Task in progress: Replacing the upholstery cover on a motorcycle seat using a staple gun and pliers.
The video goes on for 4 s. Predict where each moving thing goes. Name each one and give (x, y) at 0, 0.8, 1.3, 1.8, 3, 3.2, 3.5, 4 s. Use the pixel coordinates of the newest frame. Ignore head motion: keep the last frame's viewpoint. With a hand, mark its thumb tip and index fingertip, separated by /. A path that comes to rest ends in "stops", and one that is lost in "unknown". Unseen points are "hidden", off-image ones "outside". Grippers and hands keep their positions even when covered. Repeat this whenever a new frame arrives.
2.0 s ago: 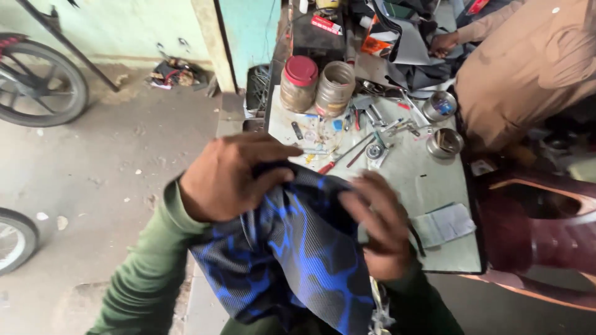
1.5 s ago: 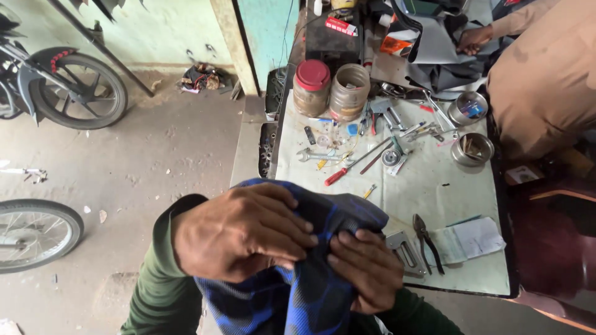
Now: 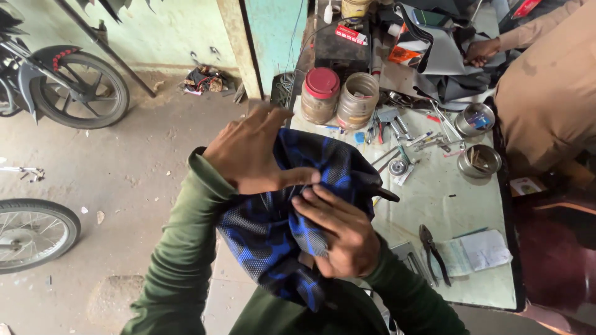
motorcycle seat with blue and black cover: (293, 214) (245, 223) (264, 239) (288, 219) (279, 209) (275, 204) (283, 209) (288, 216)
left hand: (305, 170)/(293, 109) (171, 201)/(157, 195) (184, 325)/(186, 319) (298, 302)/(286, 294) (312, 289)/(309, 273) (303, 315)/(307, 308) (310, 294)/(312, 284) (307, 282)/(303, 276)
right hand: (315, 237)/(305, 210) (354, 256)/(333, 261) (319, 199)/(329, 188) (332, 242)/(335, 239) (319, 290)/(324, 282) (322, 295)/(324, 284) (327, 286)/(333, 281) (334, 280)/(350, 267)

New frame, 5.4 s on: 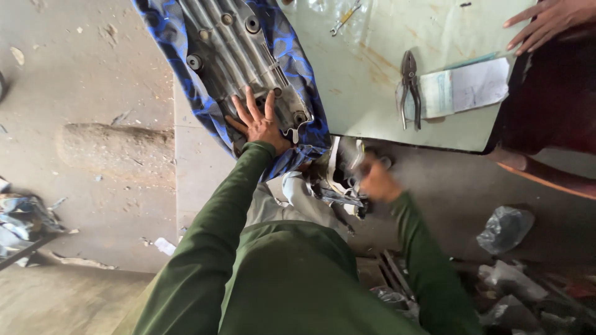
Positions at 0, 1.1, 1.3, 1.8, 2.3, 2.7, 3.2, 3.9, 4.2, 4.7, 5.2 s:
motorcycle seat with blue and black cover: (233, 51) (228, 56) (216, 50) (220, 52) (227, 51) (225, 46) (221, 45) (225, 46) (221, 50) (221, 58) (214, 52)
metal staple gun with dark red handle: (359, 163) (344, 184) (369, 121) (358, 96) (358, 96) (358, 96) (358, 96) (310, 174) (285, 161) stops
left hand: (288, 146)/(271, 91) (287, 157)/(274, 106) (305, 161)/(291, 137) (278, 147)/(245, 96) (265, 145)/(269, 119) (276, 145)/(273, 139) (276, 146)/(253, 99) (269, 143)/(257, 92) (271, 147)/(255, 92) (257, 148)/(254, 97) (249, 146)/(238, 92)
right hand: (356, 173)/(352, 161) (345, 189)/(351, 172) (364, 137)/(373, 124) (280, 148)/(307, 119) (282, 139)/(310, 117) (282, 136)/(309, 115) (318, 131)/(328, 112) (316, 195)/(314, 182) (287, 177)/(288, 167) (280, 172)/(286, 166) (281, 183)/(287, 172)

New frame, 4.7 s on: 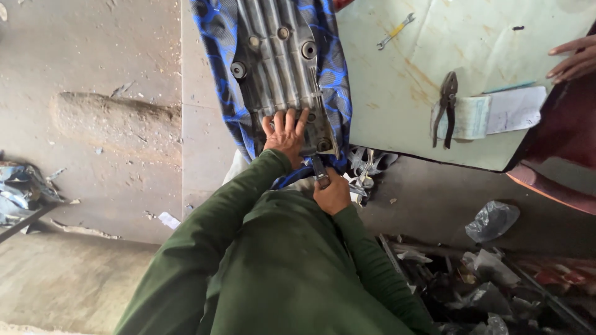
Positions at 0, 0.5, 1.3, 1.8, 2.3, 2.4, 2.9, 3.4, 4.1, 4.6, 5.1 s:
motorcycle seat with blue and black cover: (275, 63) (277, 63) (284, 76) (285, 67) (290, 65) (289, 67) (289, 67) (301, 60) (306, 38) (307, 35) (298, 53)
metal staple gun with dark red handle: (319, 170) (324, 176) (303, 188) (302, 188) (319, 195) (316, 189) (300, 174) (315, 184) (412, 109) (403, 101) (402, 102)
left hand: (300, 156)/(304, 107) (297, 158)/(295, 105) (289, 180)/(272, 162) (289, 179)/(274, 159) (292, 164)/(281, 156) (291, 161)/(275, 155) (291, 169)/(270, 153) (293, 166)/(275, 157) (265, 125)/(259, 114) (276, 113)/(262, 97) (238, 61)/(264, 63)
right hand: (318, 180)/(324, 175) (322, 194)/(326, 182) (316, 202)/(314, 192) (308, 192)/(310, 186) (325, 209)/(326, 195) (321, 202)/(323, 188) (309, 182)/(313, 172) (329, 200)/(326, 178) (392, 136)/(414, 118) (387, 99)/(412, 91) (379, 45)/(380, 45)

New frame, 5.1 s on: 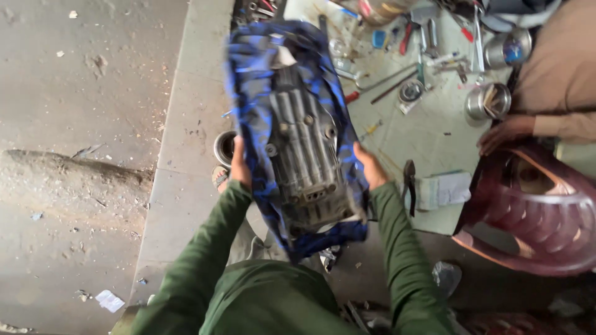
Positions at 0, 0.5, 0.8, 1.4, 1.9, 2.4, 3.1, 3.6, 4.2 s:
motorcycle seat with blue and black cover: (298, 138) (302, 145) (267, 130) (271, 143) (269, 145) (265, 140) (271, 144) (283, 147) (292, 165)
metal staple gun with dark red handle: (371, 185) (375, 194) (377, 200) stops
yellow utility knife: hidden hidden (334, 55) (334, 55) (327, 64) (325, 72) (334, 78) (375, 57) (317, 117)
left hand: (244, 139)/(261, 140) (371, 229)/(371, 204) (355, 160)/(342, 133) (324, 178)/(322, 150) (327, 185)/(327, 156) (329, 180)/(329, 156) (331, 184)/(328, 158) (316, 132)/(296, 128) (300, 133)/(296, 134)
right hand: (359, 140)/(356, 138) (236, 166)/(232, 150) (214, 190)/(210, 177) (358, 116)/(358, 116) (313, 67)/(328, 74) (313, 83)/(328, 83) (327, 83)/(336, 83) (361, 69)/(363, 61) (310, 124)/(298, 121)

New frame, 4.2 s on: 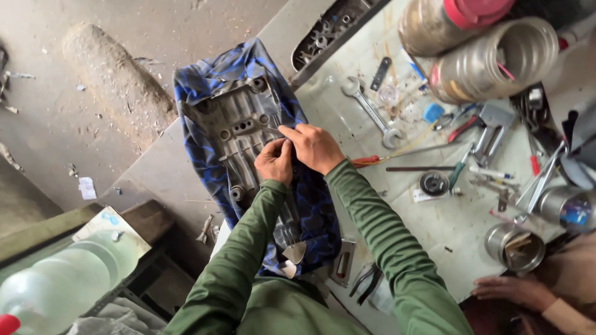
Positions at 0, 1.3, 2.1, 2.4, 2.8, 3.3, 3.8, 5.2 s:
motorcycle seat with blue and black cover: (259, 163) (243, 154) (237, 142) (236, 141) (232, 132) (230, 139) (228, 133) (233, 125)
yellow utility knife: (287, 132) (293, 159) (288, 159) (287, 155) (285, 163) (286, 189) (274, 170) (289, 192)
left hand: (287, 140)/(285, 139) (282, 145)/(283, 147) (287, 150)/(281, 136) (286, 149)/(281, 143) (283, 151)/(280, 149) (274, 161)/(269, 152) (279, 176)/(273, 169) (284, 178)/(281, 168)
right hand: (292, 137)/(284, 127) (307, 169)/(297, 153) (301, 163)/(301, 149) (295, 159)/(293, 144) (297, 178)/(289, 154) (295, 195)/(294, 176) (291, 173)/(283, 157) (303, 191)/(299, 177)

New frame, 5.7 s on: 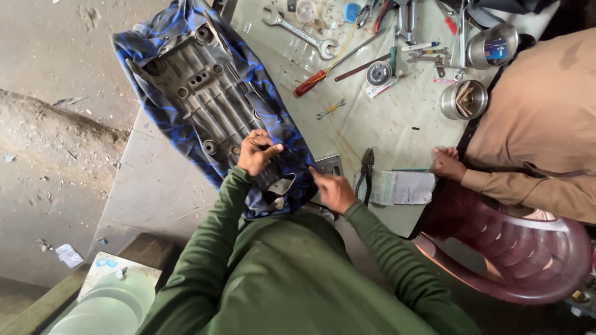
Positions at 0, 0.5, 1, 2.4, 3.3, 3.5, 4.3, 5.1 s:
motorcycle seat with blue and black cover: (219, 112) (215, 112) (210, 106) (227, 95) (243, 89) (244, 85) (293, 89) (272, 90)
yellow utility knife: (313, 172) (294, 153) (290, 157) (300, 170) (297, 185) (302, 183) (323, 165) (299, 193)
strip of blue cover fabric: hidden hidden hidden hidden (290, 123) (306, 118) outside hidden
left hand: (281, 148)/(275, 150) (285, 163)/(277, 157) (280, 164)/(279, 160) (283, 177)/(275, 172) (276, 150)/(281, 149) (303, 137)/(302, 138) outside (277, 182)/(285, 173)
right hand: (318, 182)/(308, 165) (303, 157)/(297, 145) (299, 172)/(288, 155) (303, 184)/(304, 169) (292, 203)/(295, 187) (300, 195)/(303, 180) (323, 175)/(326, 163) (298, 193)/(297, 190)

